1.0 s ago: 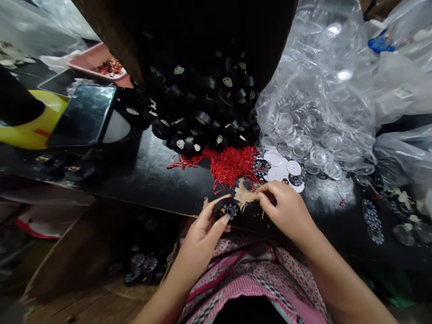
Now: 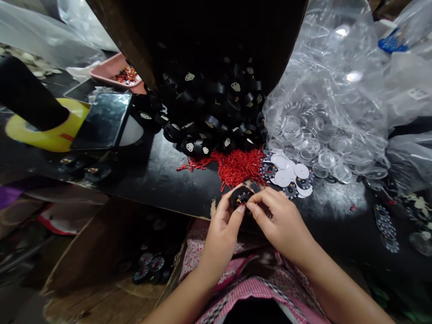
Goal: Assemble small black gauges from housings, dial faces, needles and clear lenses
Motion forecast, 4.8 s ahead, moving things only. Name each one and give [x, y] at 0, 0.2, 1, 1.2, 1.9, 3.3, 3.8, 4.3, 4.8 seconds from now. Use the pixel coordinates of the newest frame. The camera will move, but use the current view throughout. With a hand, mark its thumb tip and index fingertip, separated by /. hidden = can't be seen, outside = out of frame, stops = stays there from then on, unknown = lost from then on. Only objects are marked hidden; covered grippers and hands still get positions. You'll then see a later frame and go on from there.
black gauge housing: hidden hidden hidden hidden hidden hidden [232, 214] [231, 207] [236, 201]
printed dial face: hidden hidden hidden hidden hidden [264, 192] [264, 192] [267, 196] [251, 206]
red gauge needle: [246, 204] [246, 207] hidden hidden [241, 195] hidden hidden hidden hidden
right hand: [251, 204]/[250, 210] [253, 206]/[253, 215] [252, 204]/[251, 208] [252, 202]/[251, 207] [292, 161]/[289, 154] [242, 209]/[243, 219] [240, 219]/[238, 210] [265, 197]/[264, 190] [253, 199]/[256, 203]

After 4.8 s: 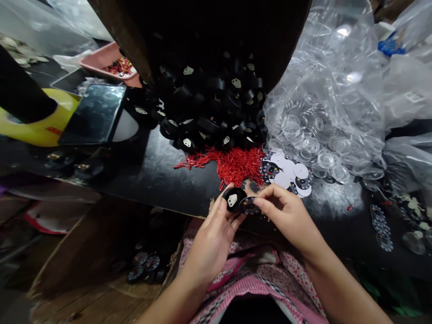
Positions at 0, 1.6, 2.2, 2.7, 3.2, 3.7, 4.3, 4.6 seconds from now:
black gauge housing: [234, 200] [218, 202] [238, 199] [238, 205] [238, 201] [241, 201] [239, 200] [247, 211]
printed dial face: [250, 205] [218, 202] [239, 200] [241, 200] [242, 200] [244, 201] [239, 201] hidden
clear round lens: hidden hidden hidden hidden hidden hidden [239, 199] [249, 215]
left hand: [226, 196]/[234, 185] [220, 203]/[228, 197] [239, 202]/[240, 190] [240, 212]/[242, 196] [241, 209]/[242, 190] [239, 202]/[240, 188] [240, 196]/[246, 184] [255, 213]/[255, 192]
right hand: [252, 198]/[255, 203] [243, 204]/[242, 205] [247, 205]/[246, 212] [247, 209]/[252, 221] [247, 206]/[242, 205] [259, 179]/[257, 182] [252, 198]/[239, 183] [250, 187]/[252, 202]

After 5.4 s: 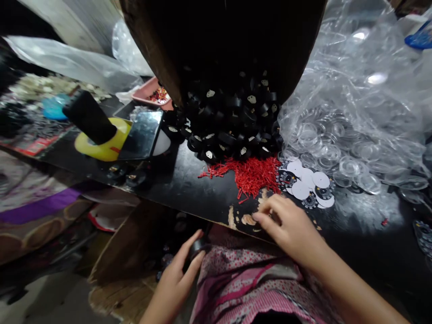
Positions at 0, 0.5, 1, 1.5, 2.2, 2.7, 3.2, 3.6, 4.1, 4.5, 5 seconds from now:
black gauge housing: hidden hidden [231, 192] [257, 202] [266, 208] [265, 209] [267, 209] [244, 218] [223, 210] [236, 209] [251, 203]
printed dial face: hidden hidden [297, 193] [273, 208] [271, 213] [282, 209] [271, 215] [250, 212] [224, 209] [237, 209] [253, 204]
left hand: [205, 250]/[204, 231] [213, 152]/[202, 145] [232, 188]/[234, 182] [251, 198]/[258, 192] [265, 209]/[268, 196] [262, 206]/[268, 198] [269, 213]/[271, 202] [246, 220]/[246, 206] [225, 208]/[227, 202] [236, 208]/[239, 200] [256, 208]/[255, 195]
right hand: [251, 214]/[259, 221] [270, 211]/[270, 217] [295, 192]/[290, 183] [277, 204]/[278, 205] [275, 204]/[280, 207] [281, 201]/[287, 201] [273, 206]/[279, 207] [261, 217]/[253, 210] [242, 203]/[244, 207] [255, 208]/[259, 212] [260, 207]/[261, 213]

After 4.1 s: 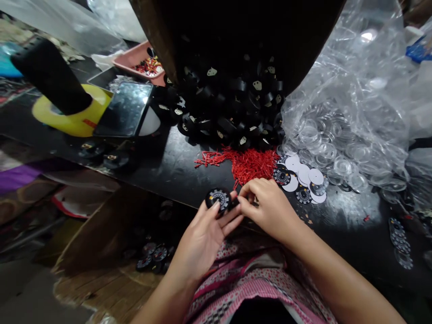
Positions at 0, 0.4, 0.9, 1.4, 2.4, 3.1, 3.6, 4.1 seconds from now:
black gauge housing: [219, 202] [233, 201] [249, 196] [249, 202] [254, 202] [258, 196] [268, 207] [223, 227]
printed dial face: [219, 201] [235, 201] [251, 197] hidden hidden [258, 196] hidden hidden
clear round lens: hidden hidden hidden hidden hidden [317, 159] [270, 211] [225, 230]
left hand: [221, 200]/[223, 193] [233, 200]/[236, 192] [254, 201]/[253, 187] [253, 208]/[252, 196] [252, 201]/[253, 193] [250, 191]/[257, 188] [268, 207]/[267, 188] [221, 228]/[225, 210]
right hand: [238, 196]/[240, 199] [252, 201]/[256, 205] [258, 200]/[259, 206] [260, 207]/[263, 217] [261, 201]/[259, 206] [309, 159]/[304, 157] [274, 184]/[270, 196] [257, 190]/[254, 199]

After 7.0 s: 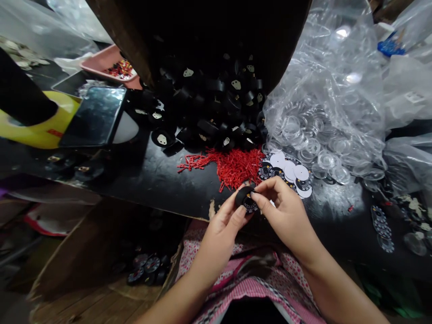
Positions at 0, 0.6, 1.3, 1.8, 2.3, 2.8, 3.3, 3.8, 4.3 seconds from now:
black gauge housing: [246, 199] [229, 207] [230, 199] [241, 197] [240, 202] [240, 203] [238, 208] [240, 203] [246, 198]
printed dial face: [250, 204] [231, 207] [231, 200] [243, 198] [242, 203] [243, 204] [242, 203] [242, 203] hidden
red gauge needle: hidden hidden [247, 200] [244, 203] [244, 208] [245, 210] [243, 207] [242, 203] [251, 201]
left hand: [243, 204]/[246, 188] [229, 210]/[230, 196] [230, 201]/[236, 192] [243, 202]/[243, 190] [243, 207]/[242, 198] [244, 209]/[242, 198] [240, 217]/[239, 201] [243, 209]/[243, 190] [247, 203]/[246, 190]
right hand: [254, 193]/[257, 192] [266, 194]/[259, 195] [249, 199]/[252, 202] [248, 202]/[250, 209] [249, 207]/[254, 218] [251, 210]/[254, 218] [249, 215]/[252, 226] [250, 205]/[245, 205] [259, 196]/[259, 200]

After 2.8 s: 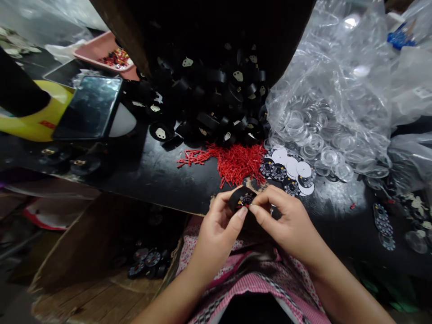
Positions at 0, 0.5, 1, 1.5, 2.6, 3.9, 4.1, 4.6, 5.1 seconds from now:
black gauge housing: [242, 200] [239, 205] [241, 199] [248, 195] [256, 186] hidden hidden hidden hidden
black gauge housing: hidden hidden hidden hidden hidden hidden [162, 132] [227, 203] [233, 198]
printed dial face: [244, 201] [244, 200] [243, 199] hidden [256, 185] hidden hidden hidden hidden
red gauge needle: [246, 207] [245, 204] [243, 200] [253, 198] [255, 186] hidden hidden hidden hidden
left hand: [245, 206]/[244, 195] [241, 214]/[240, 198] [244, 206]/[244, 186] [248, 199]/[248, 187] [243, 183]/[256, 184] [144, 188]/[149, 175] [177, 136]/[164, 116] [232, 210]/[229, 178] [233, 204]/[230, 187]
right hand: [253, 207]/[255, 215] [251, 212]/[254, 224] [252, 202]/[246, 202] [261, 193]/[261, 197] [266, 198]/[257, 196] [264, 262]/[250, 247] [266, 211]/[265, 220] [262, 203]/[252, 198] [250, 179]/[251, 164]

